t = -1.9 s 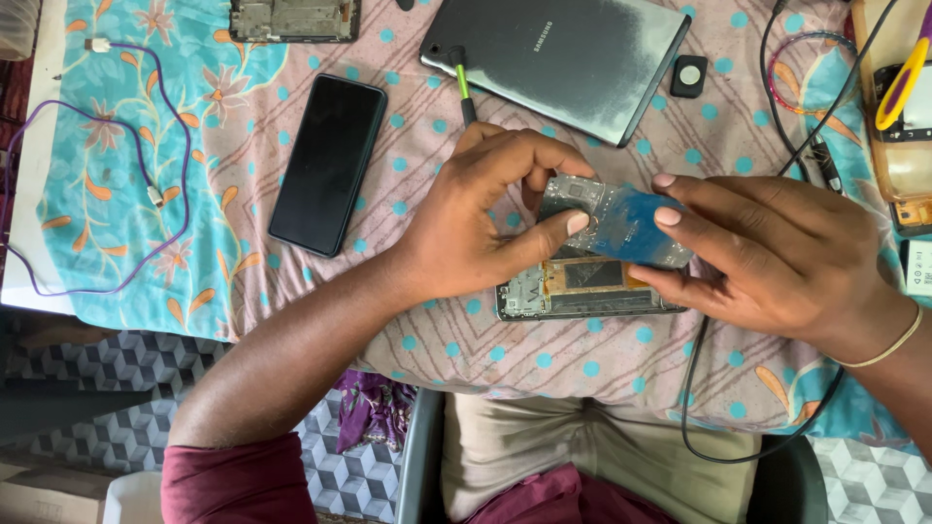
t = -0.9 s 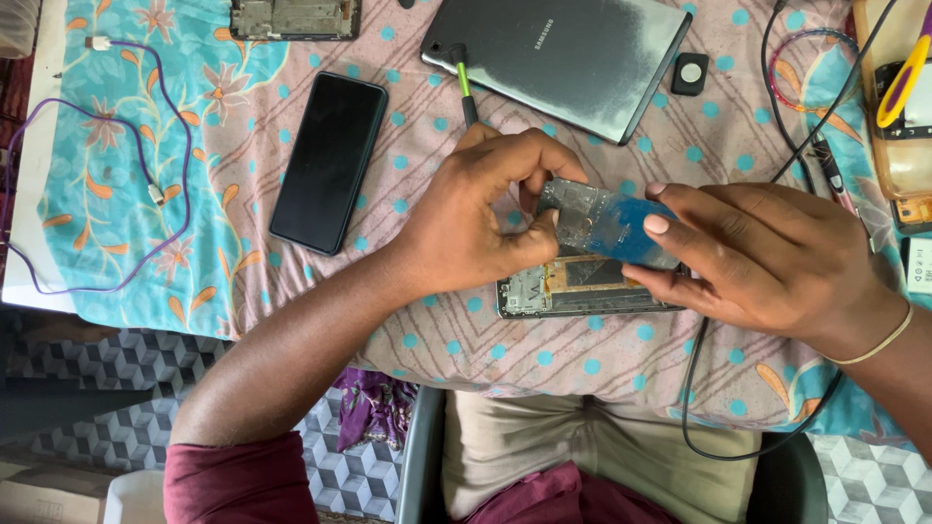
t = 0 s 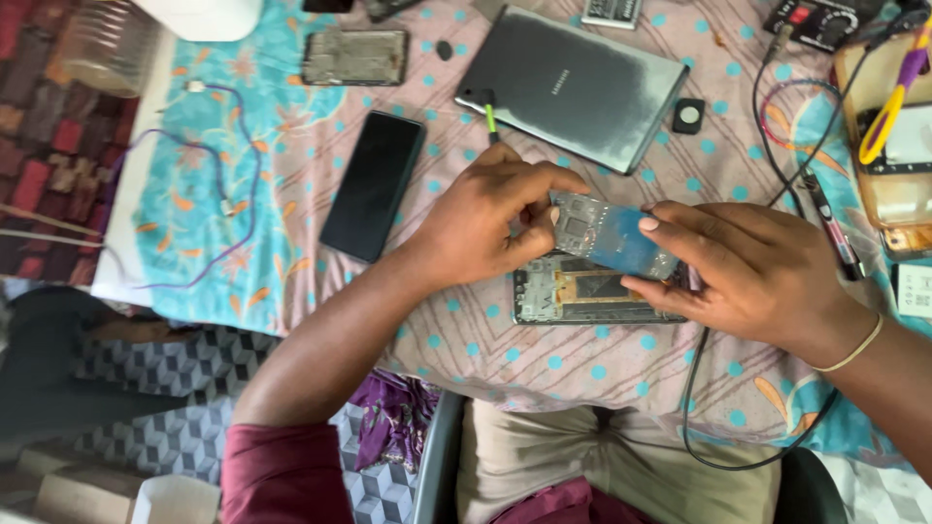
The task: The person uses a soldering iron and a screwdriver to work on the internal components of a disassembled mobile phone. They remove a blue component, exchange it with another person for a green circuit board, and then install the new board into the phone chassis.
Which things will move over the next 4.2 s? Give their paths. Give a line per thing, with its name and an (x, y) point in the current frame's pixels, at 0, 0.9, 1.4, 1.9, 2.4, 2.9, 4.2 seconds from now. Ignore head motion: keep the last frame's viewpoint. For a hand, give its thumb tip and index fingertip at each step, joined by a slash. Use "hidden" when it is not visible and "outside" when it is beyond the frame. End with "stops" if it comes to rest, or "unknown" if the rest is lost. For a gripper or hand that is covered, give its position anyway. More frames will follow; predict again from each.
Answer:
blue circuit board: (612, 236) (620, 288) (620, 292) (515, 388) (241, 466) (184, 450) (49, 373)
left hand: (546, 225)/(574, 193) (573, 347)/(577, 275) (596, 358)/(573, 263) (497, 422)/(459, 380) (251, 462)/(244, 474) (180, 444)/(200, 457) (62, 367)/(55, 394)
right hand: (635, 280)/(658, 222) (667, 302)/(642, 224) (659, 315)/(641, 230) (569, 397)/(530, 323) (463, 455)/(434, 420) (452, 443)/(435, 421) (451, 431)/(436, 417)

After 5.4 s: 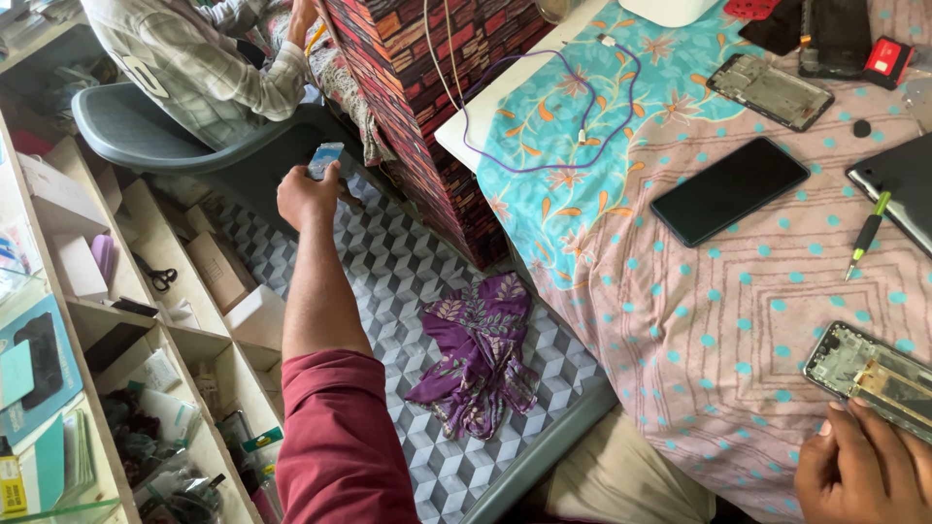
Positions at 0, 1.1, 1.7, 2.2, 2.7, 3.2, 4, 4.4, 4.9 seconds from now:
blue circuit board: (323, 160) (325, 162) (313, 152) (301, 146) (293, 144) (305, 86) hidden hidden hidden
left hand: (336, 165)/(310, 173) (338, 167)/(311, 176) (327, 160)/(299, 163) (312, 151)/(281, 156) (303, 146)/(268, 151) (317, 118)/(292, 95) (352, 123)/(343, 123) (355, 151)/(352, 151) (409, 258)/(392, 254)
right hand: (836, 435)/(843, 419) (833, 432)/(844, 414) (847, 442)/(852, 427) (854, 440)/(863, 431) (852, 447)/(859, 435) (838, 456)/(842, 446) (810, 451)/(815, 436) (790, 469)/(791, 457) (782, 470)/(784, 458)

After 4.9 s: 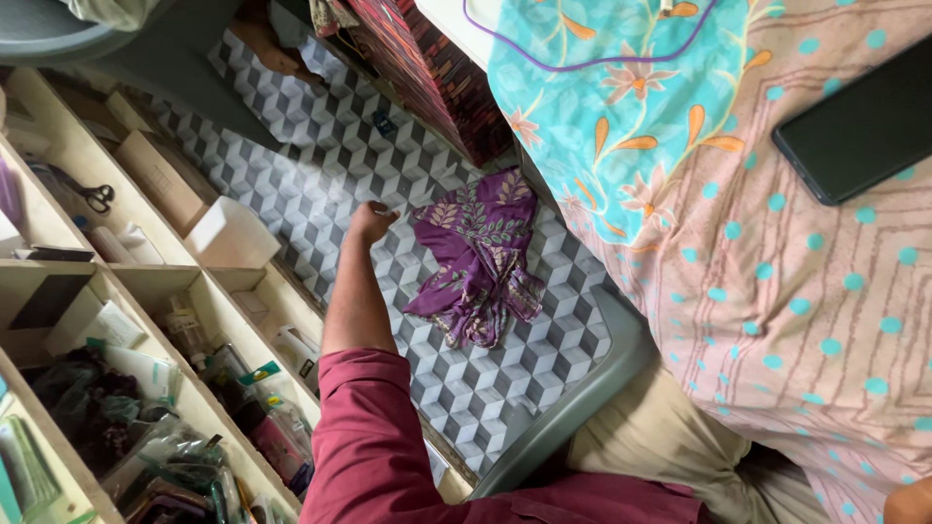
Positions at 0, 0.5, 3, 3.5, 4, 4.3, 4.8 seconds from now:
green circuit board with white keypad: hidden hidden (262, 167) (333, 205) (863, 516) outside outside
left hand: (411, 203)/(390, 197) (488, 295)/(478, 282) (227, 160)/(261, 153) (339, 207)/(344, 209) (813, 511)/(814, 477) outside outside
right hand: (894, 454)/(898, 440) (916, 473)/(925, 456) unknown

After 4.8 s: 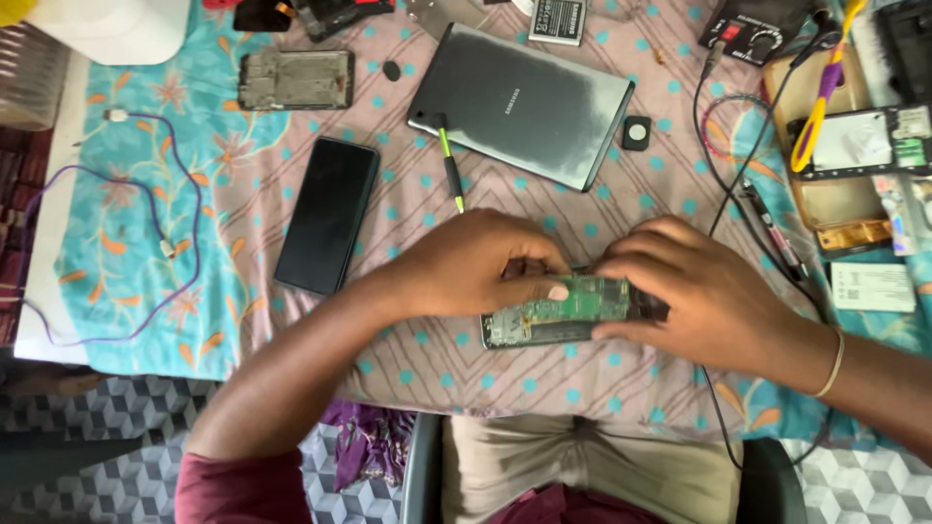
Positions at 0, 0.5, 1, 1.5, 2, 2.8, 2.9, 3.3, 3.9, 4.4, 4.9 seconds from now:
green circuit board with white keypad: (574, 300) (569, 294) (566, 291) (561, 296) (552, 302) (555, 297) (556, 295) (574, 262) (597, 252) (594, 255) (606, 265)
left hand: (556, 301)/(555, 282) (548, 302)/(557, 273) (545, 303)/(547, 260) (528, 299)/(538, 264) (525, 292)/(529, 270) (532, 285)/(536, 259) (538, 293)/(538, 261) (544, 276)/(530, 257) (552, 265)/(525, 279) (550, 263)/(546, 247) (559, 286)/(561, 278)
right hand: (603, 340)/(604, 276) (601, 330)/(592, 272) (599, 332)/(589, 274) (603, 334)/(594, 287) (604, 339)/(594, 305) (598, 334)/(592, 286) (601, 333)/(596, 286) (617, 271)/(622, 254) (634, 271)/(623, 230) (632, 277)/(620, 234) (658, 255)/(664, 217)

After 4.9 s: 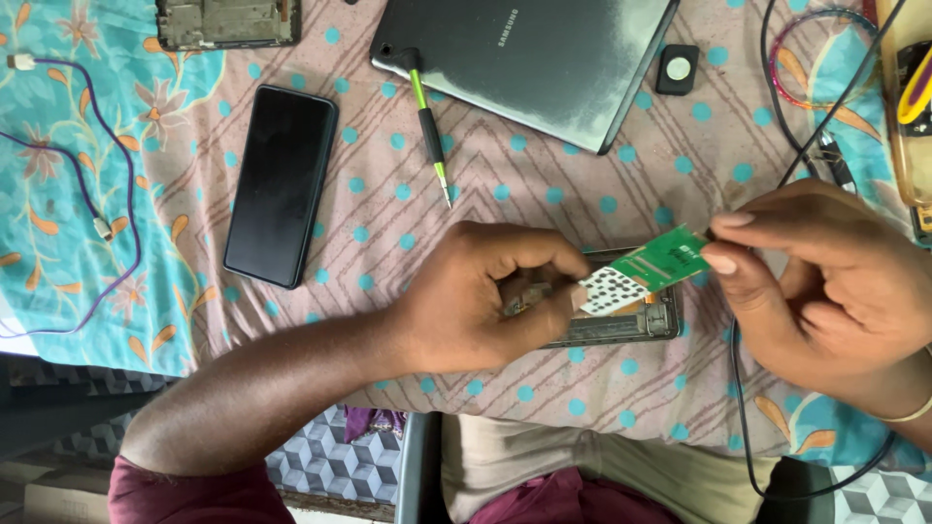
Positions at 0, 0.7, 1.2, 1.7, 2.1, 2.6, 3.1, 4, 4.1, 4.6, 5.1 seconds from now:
green circuit board with white keypad: (641, 272) (623, 279) (620, 279) (638, 266) (623, 255) (622, 259) (623, 263) (623, 266) (623, 266) (615, 258) (606, 266)
left hand: (574, 300)/(577, 291) (562, 298)/(554, 294) (560, 299)/(550, 296) (596, 316)/(589, 302) (592, 305)/(581, 299) (596, 312)/(586, 299) (593, 314)/(582, 301) (591, 316)/(583, 305) (589, 315)/(583, 305) (577, 289)/(565, 283) (568, 286)/(560, 268)
right hand: (718, 254)/(734, 206) (692, 270)/(699, 238) (689, 271)/(711, 209) (680, 280)/(727, 181) (653, 291)/(648, 185) (651, 287)/(645, 190) (655, 281)/(646, 202) (651, 282)/(642, 210) (650, 279)/(643, 213) (642, 297)/(654, 214) (638, 304)/(642, 228)

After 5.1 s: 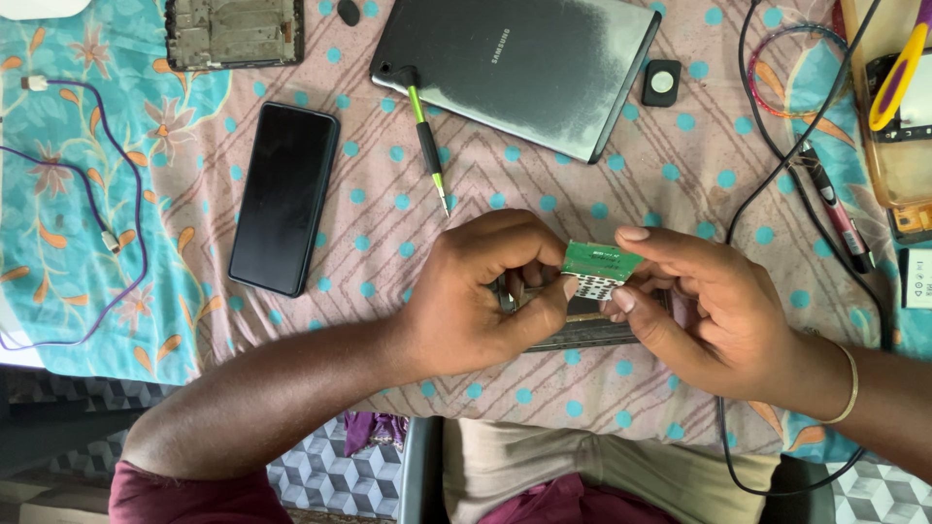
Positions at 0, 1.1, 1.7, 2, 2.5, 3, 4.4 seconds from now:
green circuit board with white keypad: (599, 271) (588, 277) (592, 273) (593, 273) (582, 278) (604, 287) (571, 310)
left hand: (563, 290)/(556, 273) (564, 303)/(553, 281) (562, 301)/(562, 280) (566, 304)/(558, 284) (566, 307)/(544, 289) (575, 317)/(571, 287) (540, 302)/(567, 265)
right hand: (631, 308)/(631, 234) (621, 314)/(617, 238) (618, 310)/(627, 223) (618, 309)/(627, 222) (613, 320)/(618, 234) (627, 313)/(625, 239) (882, 9)/outside

